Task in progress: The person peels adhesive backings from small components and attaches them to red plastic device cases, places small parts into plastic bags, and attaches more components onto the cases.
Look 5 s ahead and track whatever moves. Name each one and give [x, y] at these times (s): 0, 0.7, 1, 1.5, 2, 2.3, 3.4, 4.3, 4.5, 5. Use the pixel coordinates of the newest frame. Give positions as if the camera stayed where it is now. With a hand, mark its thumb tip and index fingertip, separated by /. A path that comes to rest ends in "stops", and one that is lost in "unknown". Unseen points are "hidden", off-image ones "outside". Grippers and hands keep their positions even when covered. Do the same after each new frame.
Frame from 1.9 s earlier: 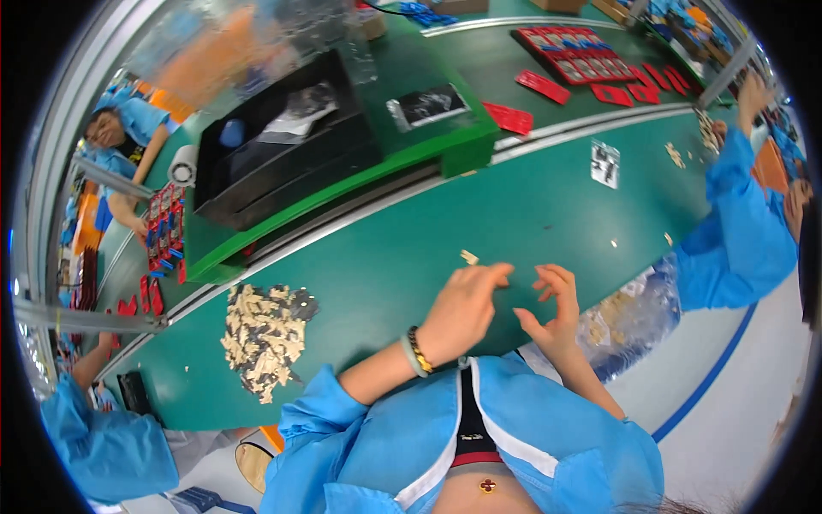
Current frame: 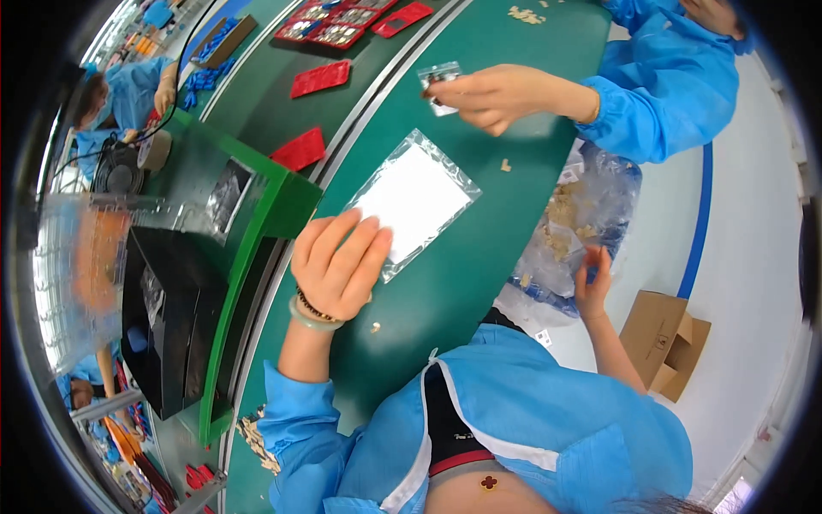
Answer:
clear bag of many black parts: [441, 87] [449, 85] [389, 70] [155, 222] [153, 298] stops
clear bag with white card: [411, 203] [497, 60] [497, 60] [497, 60] [497, 60] [493, 69] [468, 117] [452, 127] [466, 119] [479, 139]
small black adhesive component: hidden hidden [584, 267] [487, 253] [491, 235] hidden hidden hidden hidden hidden
left hand: [376, 242]/[384, 231] [444, 94]/[434, 73] [387, 75]/[382, 75] [143, 249]/[102, 243] [141, 299]/[122, 280] [167, 304]/[156, 278] [437, 398]/[431, 380] [392, 247]/[387, 212] [423, 195]/[422, 165] [455, 155]/[458, 121]
right hand: [588, 263]/[602, 243] [587, 294]/[603, 277] [565, 290]/[568, 274] [486, 279]/[486, 259] [481, 269]/[476, 250] [502, 259]/[497, 238] [483, 137]/[471, 90] [475, 181]/[460, 144] [522, 227]/[514, 204] [524, 212]/[522, 189]

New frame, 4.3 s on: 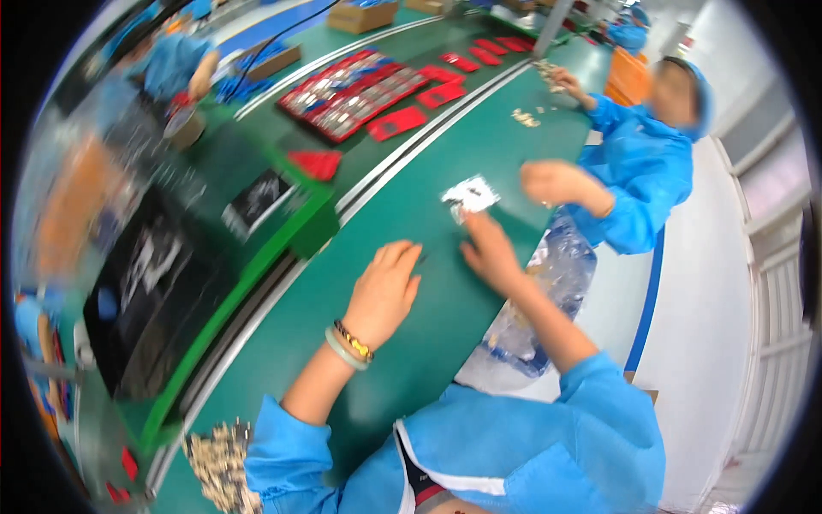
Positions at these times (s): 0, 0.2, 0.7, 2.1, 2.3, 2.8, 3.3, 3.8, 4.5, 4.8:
clear bag with white card: [470, 197] [483, 192] [487, 212] [506, 211] [500, 212] [500, 197] [453, 216] [465, 199] [128, 286] [136, 279]
left hand: [413, 278]/[416, 247] [435, 246]/[440, 221] [462, 221]/[471, 194] [472, 208]/[474, 176] [489, 202]/[505, 170] [490, 204]/[511, 185] [539, 244]/[547, 205] [476, 276]/[459, 220] [122, 327]/[97, 287] [404, 486]/[410, 457]
right hand: [475, 245]/[473, 211] [508, 286]/[509, 264] [512, 274]/[518, 252] [536, 207]/[523, 199] [532, 201]/[512, 195] [522, 201]/[507, 197] [601, 318]/[589, 317] [462, 217]/[466, 181] [362, 330]/[341, 290] [304, 298]/[273, 298]

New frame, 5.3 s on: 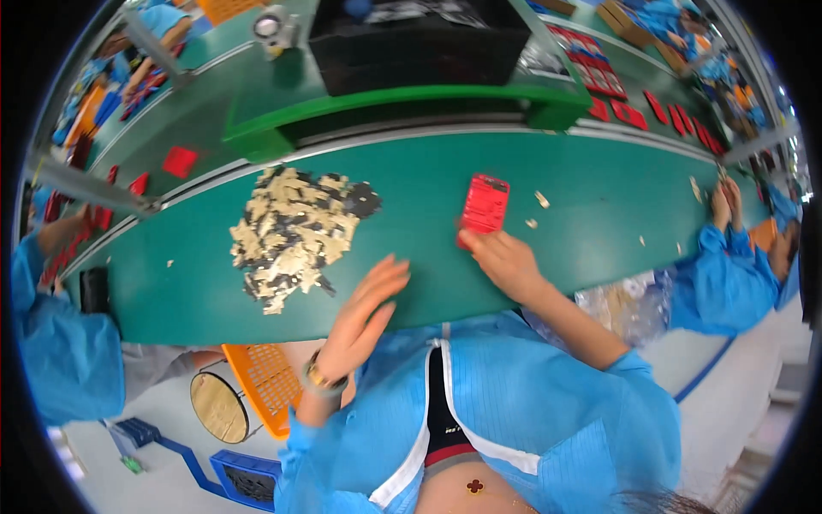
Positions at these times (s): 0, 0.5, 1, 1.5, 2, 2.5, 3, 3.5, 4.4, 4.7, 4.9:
red plastic device case: [484, 209] [470, 204] [452, 178] [433, 154] [498, 220] [465, 201] [465, 181] [488, 207] stops
small black adhesive component: hidden hidden hidden [595, 208] [520, 204] [523, 197] [535, 197] [509, 182] [472, 179] [472, 179] [479, 179]
left hand: [396, 314]/[405, 280] [462, 247]/[473, 218] [317, 131]/[314, 118] [412, 167]/[428, 153] [490, 247]/[493, 221] [483, 237]/[491, 213] [466, 204]/[480, 183] [484, 213]/[482, 189] stops
right hand: [486, 252]/[471, 226] [516, 196]/[520, 153] [622, 226]/[632, 206] [596, 227]/[602, 210] [525, 215]/[523, 199] [533, 200]/[529, 194] [546, 194]/[544, 191] [520, 176]/[517, 176] [478, 175]/[484, 180] [481, 178]/[488, 175] [490, 186]/[492, 178]

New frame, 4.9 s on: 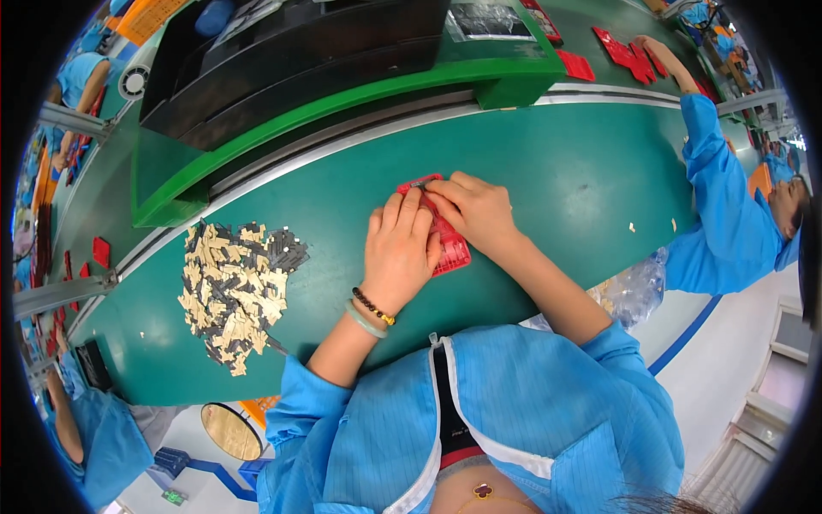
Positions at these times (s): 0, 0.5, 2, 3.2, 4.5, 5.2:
red plastic device case: hidden hidden [611, 57] [523, 60] [509, 164] [410, 233]
left hand: [434, 232]/[426, 207] [435, 203]/[431, 176] [619, 58]/[618, 42] [469, 257]/[479, 248] [239, 254]/[241, 255] [333, 254]/[333, 259]
right hand: [436, 194]/[437, 184] [445, 277]/[444, 259] [621, 112]/[626, 66] [525, 86]/[520, 65] [512, 163]/[517, 137] [404, 260]/[405, 220]

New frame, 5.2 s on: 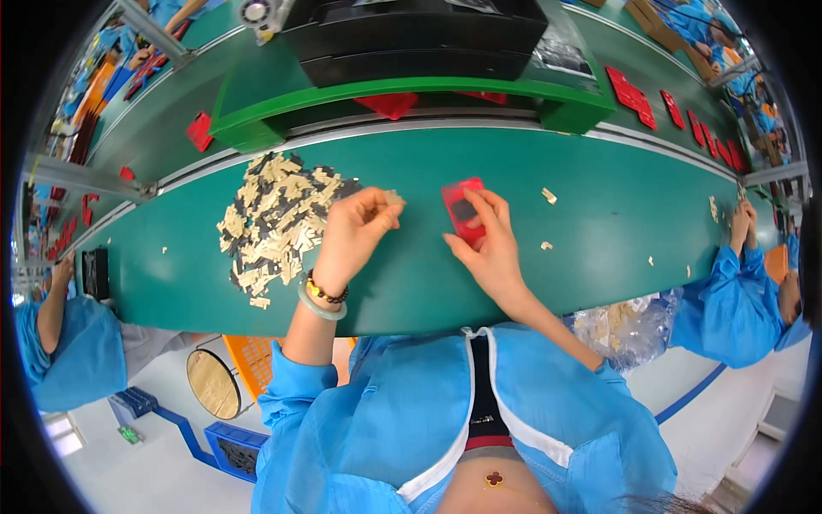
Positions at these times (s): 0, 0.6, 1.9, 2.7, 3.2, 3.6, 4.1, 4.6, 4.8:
red plastic device case: [466, 212] [466, 216] [486, 216] [476, 239] [477, 238] [476, 244] [469, 246] [460, 220] [233, 175]
small black adhesive component: [393, 199] [457, 206] [533, 250] [478, 204] [473, 202] [476, 207] hidden hidden hidden
left hand: [398, 209]/[395, 214] [455, 214]/[460, 210] [471, 220]/[479, 206] [480, 249]/[481, 221] [481, 249]/[481, 219] [476, 255]/[480, 224] [471, 228]/[472, 200] [463, 266]/[474, 239] [237, 201]/[231, 184]
right hand: [455, 235]/[465, 199] [471, 215]/[468, 202] [523, 258]/[529, 244] [485, 199]/[487, 203] [480, 199]/[482, 201] [485, 214]/[487, 206] [493, 269]/[498, 242] [480, 262]/[473, 243] [564, 181]/[570, 155]

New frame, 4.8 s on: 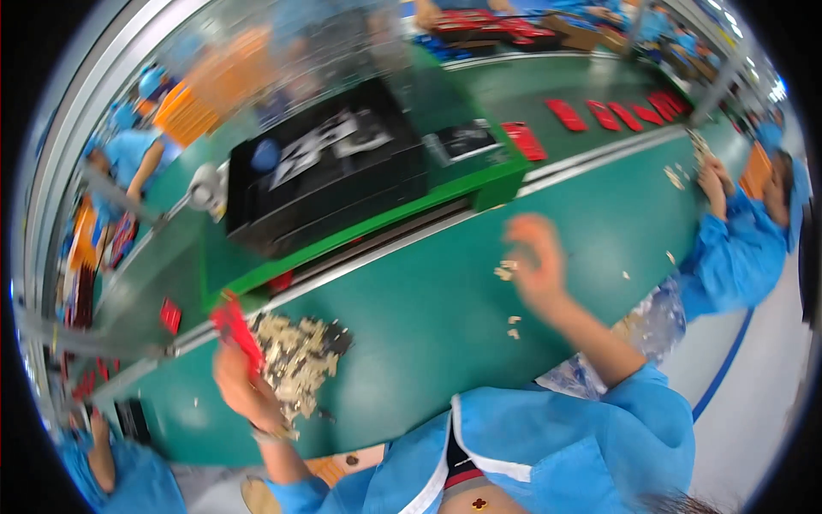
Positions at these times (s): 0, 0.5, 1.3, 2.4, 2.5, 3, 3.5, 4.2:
red plastic device case: [238, 334] [177, 336] stops
red plastic device case: [524, 141] [524, 141] [524, 141] [524, 141] [524, 141] [524, 141] [524, 141] [455, 330]
small black adhesive component: hidden hidden [380, 334] [467, 366] [463, 362] [460, 354] [431, 311] hidden
left hand: [247, 357]/[238, 347] [272, 324]/[256, 307] [384, 338]/[372, 311] [456, 373]/[456, 361] [458, 371]/[460, 360] [451, 359]/[452, 351] [411, 305]/[411, 286] [433, 311]/[437, 296]
right hand: [516, 258]/[512, 234] [533, 158]/[531, 145] [420, 344]/[412, 331] [491, 332]/[494, 319] [471, 360]/[475, 345] [471, 364]/[478, 354] [443, 319]/[442, 311] [455, 331]/[451, 301]

